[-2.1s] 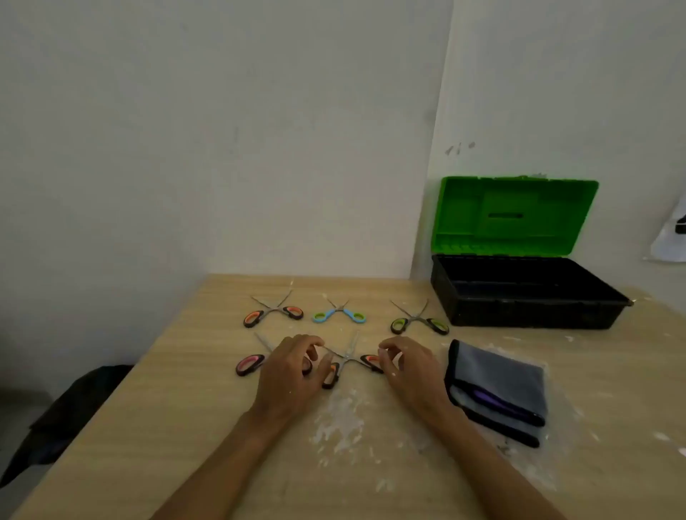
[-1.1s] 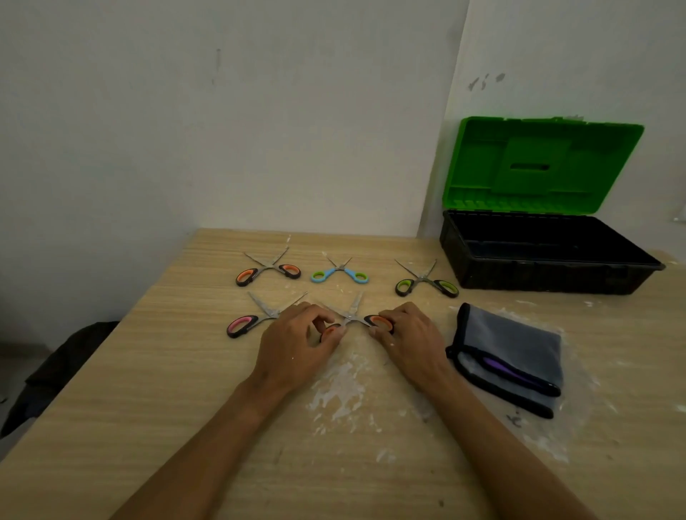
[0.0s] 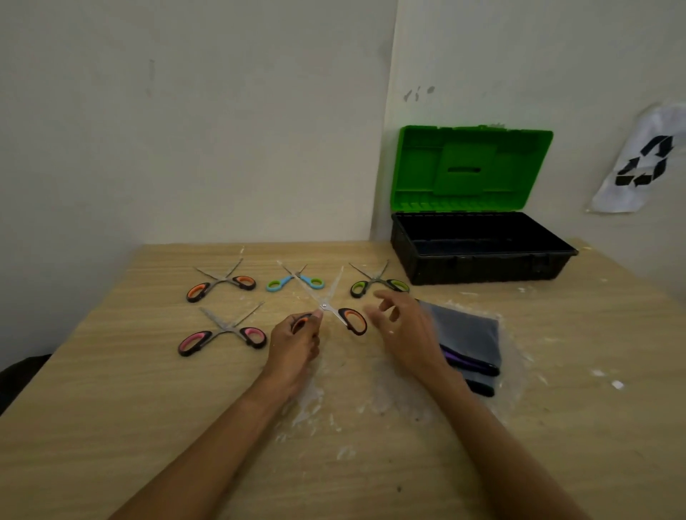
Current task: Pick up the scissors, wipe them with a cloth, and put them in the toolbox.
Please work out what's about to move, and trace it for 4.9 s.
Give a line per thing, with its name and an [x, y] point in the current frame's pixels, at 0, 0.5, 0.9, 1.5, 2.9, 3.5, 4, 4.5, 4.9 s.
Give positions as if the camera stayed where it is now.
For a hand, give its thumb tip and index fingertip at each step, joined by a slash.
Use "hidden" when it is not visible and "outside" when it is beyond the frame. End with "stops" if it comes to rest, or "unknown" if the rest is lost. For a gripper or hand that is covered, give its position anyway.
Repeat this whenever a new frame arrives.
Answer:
orange and black handled scissors: [325, 307] [332, 310] [329, 309] [314, 306] [304, 303] [308, 307] [312, 319] stops
grey cloth with black trim: [469, 343] [450, 346] [415, 340] [390, 346] [362, 335] [359, 338] [386, 326] [391, 331] [352, 335]
left hand: [319, 313]/[321, 321] [325, 314]/[327, 321] [321, 316]/[324, 317] [305, 313]/[308, 314] [293, 311]/[300, 311] [298, 314]/[303, 314] [306, 322]/[307, 324] stops
right hand: [367, 306]/[373, 294] [432, 312]/[436, 308] [401, 302]/[398, 296] [379, 316]/[378, 313] [345, 305]/[358, 268] [340, 299]/[347, 284] [325, 320]/[321, 302] [329, 324]/[324, 303] [345, 302]/[341, 285]

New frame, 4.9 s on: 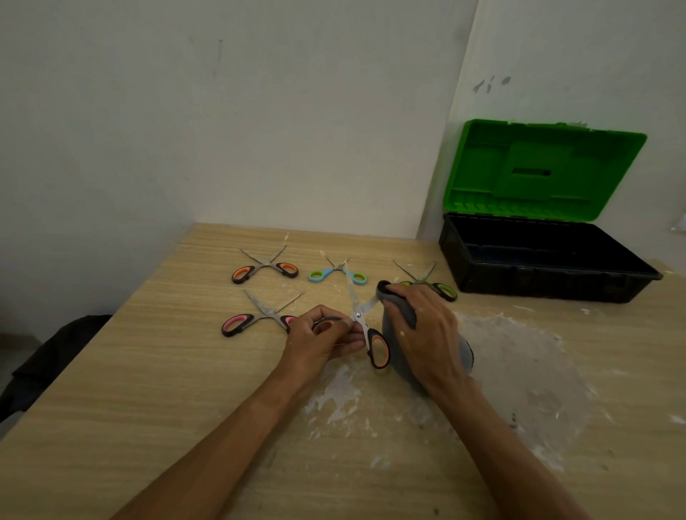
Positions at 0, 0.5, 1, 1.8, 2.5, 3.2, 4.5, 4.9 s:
grey cloth with black trim: [401, 341] [401, 335] [450, 340] [412, 339] [399, 344] [403, 330] [406, 337] [451, 349]
right hand: [393, 303]/[390, 285] [399, 298]/[399, 284] [387, 324]/[376, 302] [416, 305]/[423, 284] [403, 296]/[409, 287] [413, 295]/[417, 277] [414, 302]/[412, 288] [373, 326]/[369, 314]

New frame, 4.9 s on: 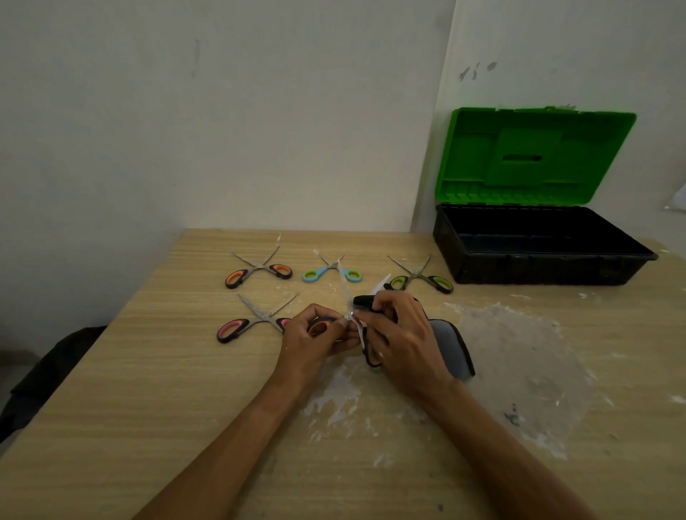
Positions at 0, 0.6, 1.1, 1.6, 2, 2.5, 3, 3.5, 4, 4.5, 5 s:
grey cloth with black trim: [448, 343] [457, 345] [403, 334] [449, 344] [417, 323] [426, 341] [437, 317] [401, 332] [377, 342] [360, 321] [363, 327]
right hand: [368, 324]/[364, 312] [388, 311]/[387, 287] [410, 301]/[399, 290] [375, 321]/[369, 307] [436, 286]/[438, 265] [422, 298]/[437, 306] [446, 276]/[466, 278] [402, 303]/[408, 283] [363, 318]/[365, 294] [351, 330]/[352, 310] [357, 331]/[349, 311]

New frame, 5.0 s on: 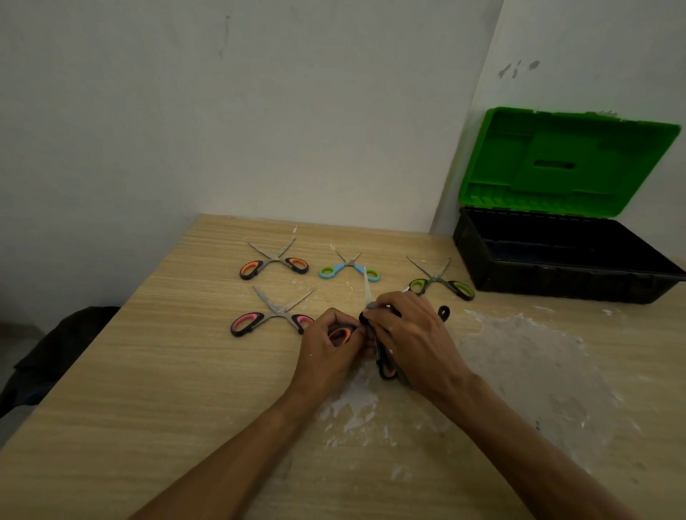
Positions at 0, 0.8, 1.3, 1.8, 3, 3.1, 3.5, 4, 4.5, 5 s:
orange and black handled scissors: [370, 328] [377, 327] [379, 328] [378, 327] [374, 326] [377, 324] [366, 312] [364, 308] [363, 306] [367, 298]
grey cloth with black trim: [386, 332] [372, 302] [410, 301] [437, 316] [407, 315] [423, 328] [441, 333] [422, 336] [393, 375] [392, 373]
left hand: [362, 329]/[361, 328] [365, 331]/[362, 331] [367, 333]/[364, 334] [366, 333]/[364, 333] [363, 330]/[361, 330] [364, 331]/[362, 332] [355, 320]/[356, 320] [359, 320]/[355, 318] [359, 318]/[350, 318] [357, 307]/[357, 290]
right hand: [378, 336]/[372, 315] [385, 312]/[376, 296] [401, 293]/[400, 283] [436, 265]/[440, 253] [397, 307]/[395, 295] [419, 293]/[422, 281] [476, 277]/[482, 273] [441, 303]/[435, 298] [381, 335]/[382, 332] [383, 328]/[385, 333]

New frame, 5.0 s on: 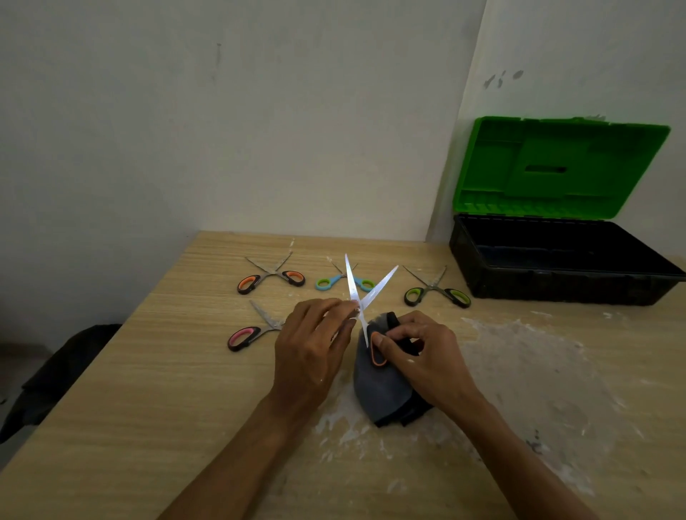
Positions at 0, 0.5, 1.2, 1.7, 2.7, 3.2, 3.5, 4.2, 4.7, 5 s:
orange and black handled scissors: [359, 309] [328, 302] [326, 309] [351, 324] [319, 311] [318, 303] [308, 301] [322, 304] [332, 309] [359, 314]
grey cloth with black trim: [386, 384] [397, 352] [426, 329] [407, 306] [401, 304] [401, 309] [397, 311] [400, 333] [420, 372] [425, 398]
left hand: [350, 318]/[349, 302] [328, 304]/[327, 292] [321, 309]/[323, 305] [347, 326]/[348, 320] [315, 311]/[318, 311] [310, 306]/[312, 303] [303, 304]/[308, 302] [312, 307]/[316, 302] [331, 314]/[331, 303] [350, 325]/[354, 312]
right hand: [376, 338]/[378, 343] [405, 317]/[397, 310] [455, 299]/[464, 284] [373, 320]/[365, 302] [397, 321]/[412, 282] [406, 318]/[416, 283] [431, 302]/[425, 269] [420, 309]/[407, 284] [443, 337]/[429, 328] [374, 335]/[364, 343]

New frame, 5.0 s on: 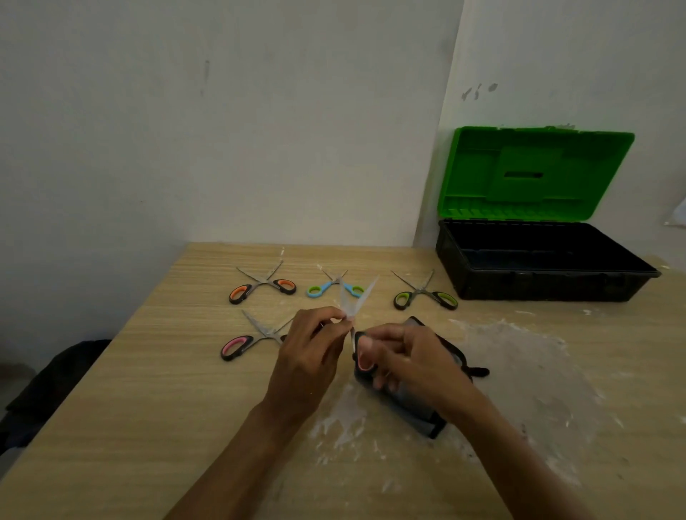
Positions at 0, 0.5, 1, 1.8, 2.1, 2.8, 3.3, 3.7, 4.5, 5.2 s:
orange and black handled scissors: [349, 318] [355, 320] [353, 335] [355, 357] [353, 355] [349, 346] [341, 326] [339, 314] [379, 296] [496, 224]
grey cloth with black trim: [413, 395] [413, 395] [416, 363] [409, 343] [420, 323] [389, 317] [391, 344] [396, 368] [401, 381] [401, 381]
left hand: [341, 329]/[345, 317] [353, 329]/[356, 325] [351, 338]/[354, 340] [355, 357]/[357, 359] [352, 358]/[353, 361] [350, 347]/[351, 350] [339, 330]/[343, 327] [337, 321]/[342, 317] [362, 313]/[368, 308] [474, 309]/[462, 290]
right hand: [364, 337]/[355, 346] [366, 354]/[362, 344] [425, 328]/[433, 323] [424, 314]/[418, 287] [381, 373]/[369, 333] [378, 364]/[363, 332] [390, 374]/[371, 366] [407, 353]/[402, 342] [395, 324]/[390, 316] [494, 217]/[495, 219]

